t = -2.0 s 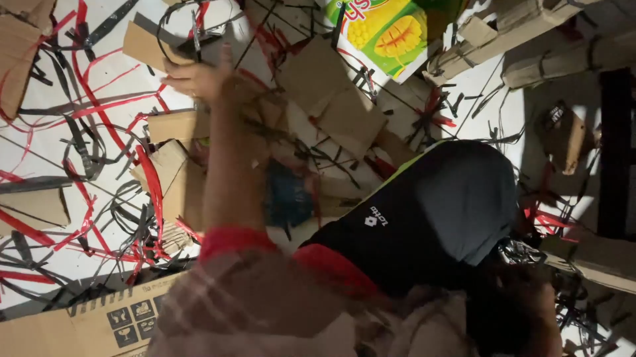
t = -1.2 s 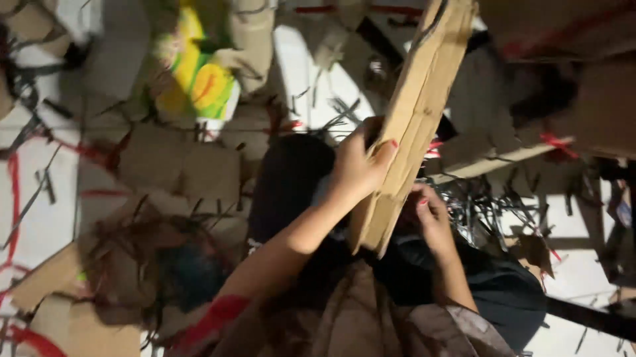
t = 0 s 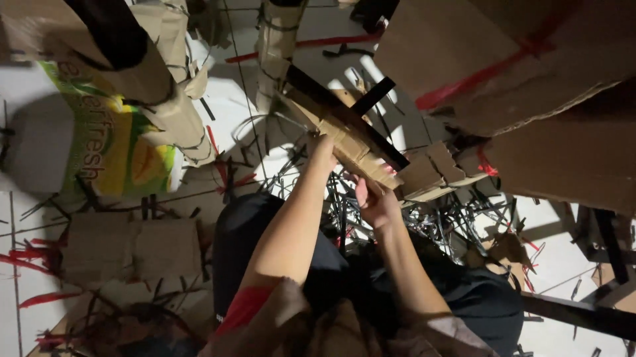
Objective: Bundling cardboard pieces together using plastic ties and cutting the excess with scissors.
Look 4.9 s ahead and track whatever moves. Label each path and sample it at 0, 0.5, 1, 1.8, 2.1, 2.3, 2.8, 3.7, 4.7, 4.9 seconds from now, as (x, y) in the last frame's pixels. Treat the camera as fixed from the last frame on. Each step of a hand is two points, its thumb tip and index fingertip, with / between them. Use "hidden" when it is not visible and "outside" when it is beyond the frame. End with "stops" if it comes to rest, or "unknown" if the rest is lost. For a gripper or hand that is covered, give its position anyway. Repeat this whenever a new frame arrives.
long creased cardboard strip: (341, 141) (338, 126) (343, 132) (357, 149) (371, 178) (387, 189) (394, 192) (389, 173) (392, 180) (392, 180)
left hand: (339, 127)/(321, 125) (353, 136)/(352, 125) (318, 101)/(322, 99) (328, 115)/(331, 115) (354, 150)/(356, 153) (367, 174)/(366, 173) (369, 167)/(367, 159) (383, 160)/(365, 148) (373, 227)/(371, 221) (361, 205)/(362, 206)
right hand: (372, 177)/(366, 177) (384, 168)/(379, 165) (388, 166)/(385, 163) (413, 178)/(401, 176) (431, 192)/(426, 192) (450, 191)/(440, 196) (464, 207)/(450, 211) (394, 200)/(397, 197) (344, 253)/(344, 250) (374, 254)/(373, 250)

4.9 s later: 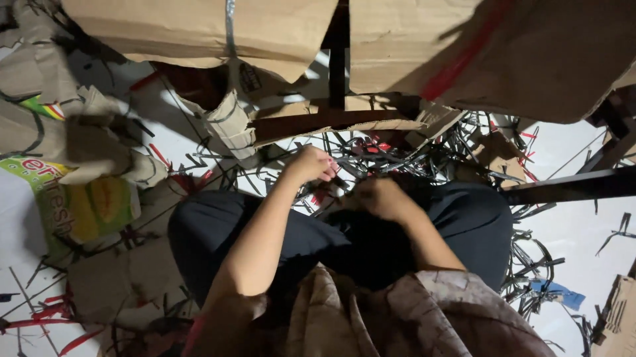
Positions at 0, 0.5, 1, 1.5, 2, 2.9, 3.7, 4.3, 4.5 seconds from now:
black plastic tie: hidden hidden hidden hidden (332, 171) (315, 126) (316, 151) hidden hidden
red-handled scissors: hidden hidden hidden hidden hidden (360, 186) (318, 176) stops
left hand: (330, 162)/(334, 162) (303, 153)/(308, 147) (306, 173)/(306, 172) (316, 165)/(316, 161) (312, 176)/(305, 156) (323, 170)/(326, 158) (324, 140)/(291, 128) (307, 119)/(303, 125) (309, 124)/(305, 129)
right hand: (360, 202)/(358, 199) (375, 178)/(380, 174) (377, 177)/(382, 171) (374, 181)/(380, 166) (372, 181)/(378, 169) (361, 204)/(368, 176) (329, 160)/(327, 173) (301, 135)/(296, 137) (304, 140)/(296, 141)

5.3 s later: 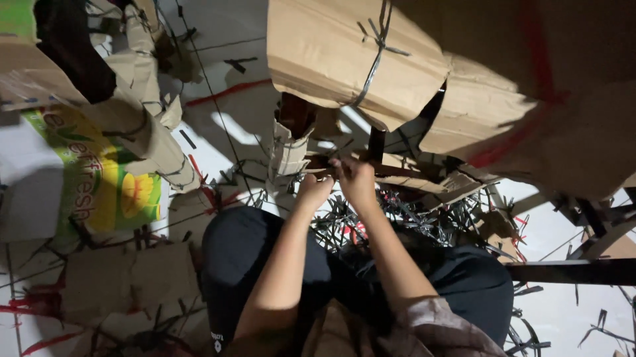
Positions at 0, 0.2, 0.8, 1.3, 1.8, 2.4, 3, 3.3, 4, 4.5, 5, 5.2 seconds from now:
long creased cardboard strip: (380, 180) (380, 180) (380, 180) (380, 180) (384, 179) (385, 172) stops
black plastic tie: (331, 169) (334, 169) (330, 176) (340, 184) (342, 180) (345, 161) (344, 151) (339, 149) (339, 161) (330, 162) stops
left hand: (335, 179)/(325, 182) (320, 179)/(318, 178) (331, 182)/(328, 177) (335, 183)/(343, 185) (332, 171)/(341, 179) (337, 163)/(341, 160) (343, 157)/(341, 150) (335, 156)/(339, 147) (338, 160)/(345, 161) (326, 168)/(335, 169) (324, 161)/(329, 161) (325, 161)/(330, 160)
right hand: (334, 164)/(336, 168) (336, 183)/(325, 178) (330, 200)/(317, 196) (342, 192)/(343, 189) (340, 184)/(339, 185) (345, 166)/(353, 162) (345, 156)/(347, 152) (350, 180)/(345, 174) (346, 163)/(342, 174) (341, 140)/(335, 158) (413, 183)/(400, 183) (414, 165)/(406, 171)

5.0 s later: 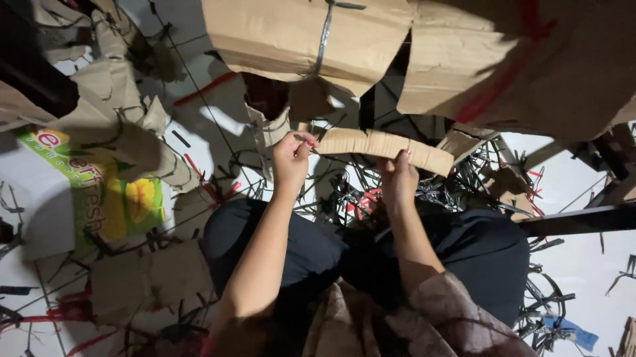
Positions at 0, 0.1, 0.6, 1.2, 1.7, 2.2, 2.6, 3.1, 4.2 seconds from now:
right hand: (409, 150)/(396, 153) (408, 132)/(402, 139) (419, 146)/(427, 146) (429, 142)/(450, 145) (380, 157)/(385, 135) (318, 151)/(316, 138) (314, 148)/(316, 152) (314, 139)/(319, 142) (321, 146)/(319, 145)

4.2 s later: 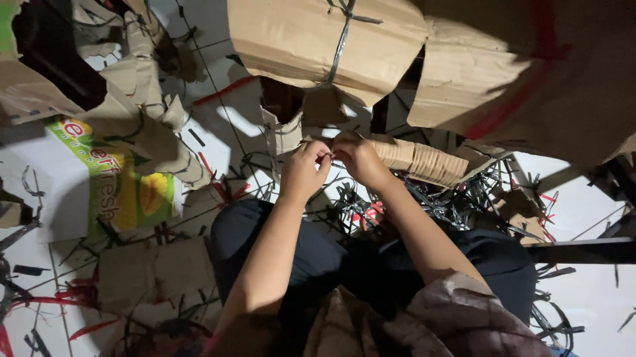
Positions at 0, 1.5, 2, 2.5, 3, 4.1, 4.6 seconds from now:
left hand: (327, 159)/(327, 154) (326, 158)/(329, 164) (321, 158)/(320, 171) (328, 167)/(338, 172) (332, 154)/(337, 146) (331, 163)/(328, 128) (341, 154)/(333, 150)
right hand: (333, 154)/(332, 154) (342, 126)/(337, 125) (330, 128)/(318, 124) (315, 111)/(309, 114) (343, 148)/(342, 137) (343, 154)/(334, 154) (340, 156)/(337, 148)

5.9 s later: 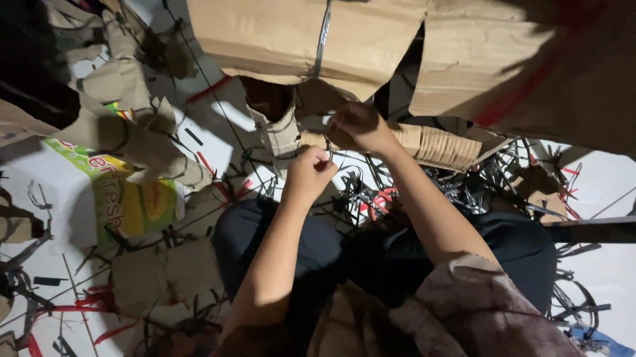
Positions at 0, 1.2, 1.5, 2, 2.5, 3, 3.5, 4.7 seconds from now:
black plastic tie: (328, 142) (337, 147) (326, 147) (326, 150) (322, 150) (324, 150) (323, 151) (314, 146)
red-handled scissors: (376, 203) (376, 203) (376, 203) (372, 216) (364, 209) (391, 204) (363, 201) (366, 192)
left hand: (331, 167)/(325, 163) (333, 165)/(328, 158) (332, 165)/(322, 142) (334, 156)/(335, 151) (318, 154)/(324, 144) (321, 154)/(322, 148) (317, 157)/(316, 156) (309, 159)/(318, 160)
right hand: (339, 122)/(337, 119) (356, 142)/(355, 139) (379, 246)/(373, 241) (379, 212)/(384, 205) (379, 207)/(384, 192) (394, 217)/(396, 189) (373, 198)/(351, 205) (371, 171)/(355, 212)

